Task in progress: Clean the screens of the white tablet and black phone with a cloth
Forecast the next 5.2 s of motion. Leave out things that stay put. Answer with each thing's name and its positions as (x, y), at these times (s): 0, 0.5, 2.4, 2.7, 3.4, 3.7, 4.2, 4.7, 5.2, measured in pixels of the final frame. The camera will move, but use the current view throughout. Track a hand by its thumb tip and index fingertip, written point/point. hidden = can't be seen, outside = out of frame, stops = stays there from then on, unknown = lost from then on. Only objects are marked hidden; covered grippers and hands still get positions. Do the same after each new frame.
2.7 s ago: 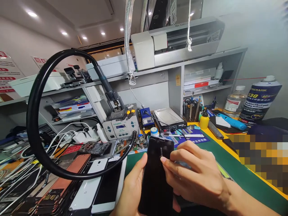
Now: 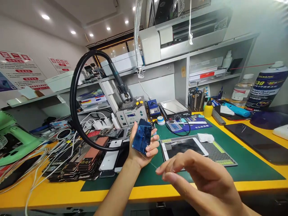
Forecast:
black phone with blue back: (142, 137) (149, 142) (158, 155) (161, 158) (163, 161) (163, 162) (164, 154) (166, 151) (165, 147)
long clear tape strip: (153, 165) (159, 168) (179, 117) (182, 116) (187, 114) (189, 113) (193, 116) (184, 138) (179, 127)
left hand: (138, 123)/(157, 130) (147, 125)/(167, 131) (154, 131)/(188, 150) (159, 136)/(194, 157) (160, 142)/(195, 167) (160, 146)/(193, 170) (170, 161)/(174, 146) (169, 161)/(169, 134) (171, 155)/(164, 129)
right hand: (168, 176)/(171, 180) (183, 177)/(189, 175) (191, 96)/(193, 94) unknown

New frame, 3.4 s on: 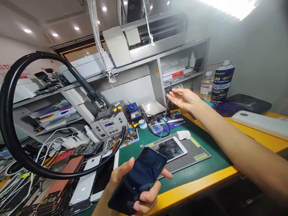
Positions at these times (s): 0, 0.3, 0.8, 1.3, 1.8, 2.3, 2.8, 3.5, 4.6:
black phone with blue back: (138, 180) (138, 181) (141, 168) (146, 160) (143, 158) (140, 152) (140, 152) (141, 157) (143, 161)
long clear tape strip: (165, 114) (166, 113) (169, 117) (161, 144) (152, 135) (150, 131) (141, 134) (150, 133) (152, 132)
left hand: (134, 156)/(172, 175) (133, 162)/(171, 180) (146, 177)/(154, 153) (150, 171)/(147, 141) (151, 165)/(140, 137) (146, 155)/(134, 134) (146, 153)/(131, 135) (155, 158)/(145, 142) (137, 144)/(160, 160)
right hand: (173, 91)/(175, 89) (172, 91)/(176, 89) (173, 90)/(178, 90) (172, 154)/(153, 133) (162, 131)/(149, 121) (158, 134)/(151, 129) (152, 143)/(135, 133) (144, 132)/(149, 136) (150, 130)/(154, 134)

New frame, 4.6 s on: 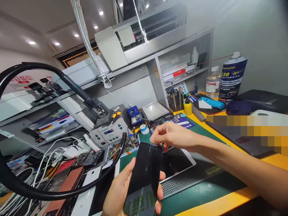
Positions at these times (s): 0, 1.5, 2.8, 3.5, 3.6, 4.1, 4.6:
black phone with blue back: (144, 180) (141, 174) (140, 175) (140, 175) (140, 175) (137, 176) (132, 167)
long clear tape strip: (153, 144) (146, 144) (142, 158) (140, 159) (140, 160) (137, 164) (133, 167)
left hand: (137, 158)/(164, 178) (130, 157)/(160, 165) (131, 163)/(142, 152) (131, 162)/(141, 149) (131, 161)/(140, 148) (128, 157)/(142, 148) (123, 152)/(140, 152)
right hand: (150, 141)/(155, 146) (153, 158)/(150, 153) (150, 170)/(146, 172) (152, 174)/(151, 179) (151, 175)/(150, 181) (148, 183)/(144, 187) (142, 191)/(146, 198)

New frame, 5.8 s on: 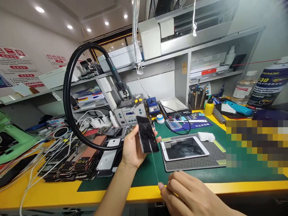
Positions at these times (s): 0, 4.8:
black phone with blue back: (147, 134) (165, 145)
left hand: (139, 125)/(149, 125) (162, 135)/(164, 131)

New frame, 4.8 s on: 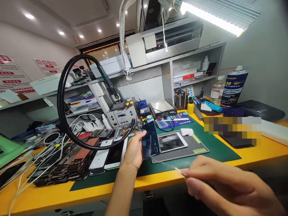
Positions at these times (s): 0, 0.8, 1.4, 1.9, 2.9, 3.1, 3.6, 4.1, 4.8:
black phone with blue back: (150, 140) (159, 160) (154, 164) (147, 157) (159, 169) (164, 176) (169, 187) (169, 188) (168, 194)
long clear tape strip: hidden (159, 118) (170, 102) (173, 118) (181, 158) (190, 180) (183, 171) (182, 171) (185, 182)
left hand: (147, 131)/(149, 128) (150, 149)/(161, 145) (147, 154)/(148, 144) (150, 168)/(144, 144) (153, 176)/(156, 155) (154, 185)/(161, 164) (158, 202)/(163, 170) (156, 200)/(163, 169) (155, 204)/(167, 178)

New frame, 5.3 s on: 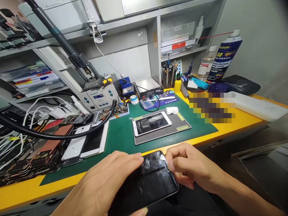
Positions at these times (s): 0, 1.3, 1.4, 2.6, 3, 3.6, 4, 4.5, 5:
black phone with blue back: (146, 185) (140, 185) (139, 186) (112, 135) (114, 133) (113, 139) stops
long clear tape strip: (167, 165) (176, 176) (177, 177) (189, 186) (190, 164) (191, 141) (200, 146) (159, 127) hidden
small crumpled clear tape scrap: (131, 119) (131, 119) (131, 119) (131, 119) (131, 119) (131, 119) (131, 118) (157, 126) hidden
left hand: (133, 195)/(144, 163) (124, 195)/(140, 161) (123, 197)/(136, 162) (119, 136)/(109, 127) (123, 132)/(116, 125) (126, 122)/(126, 117) (134, 119)/(133, 113) (154, 125)/(157, 126) (163, 138)/(166, 137)
right hand: (171, 169)/(175, 176) (171, 167)/(177, 179) (171, 168)/(176, 180) (187, 176)/(183, 191) unknown

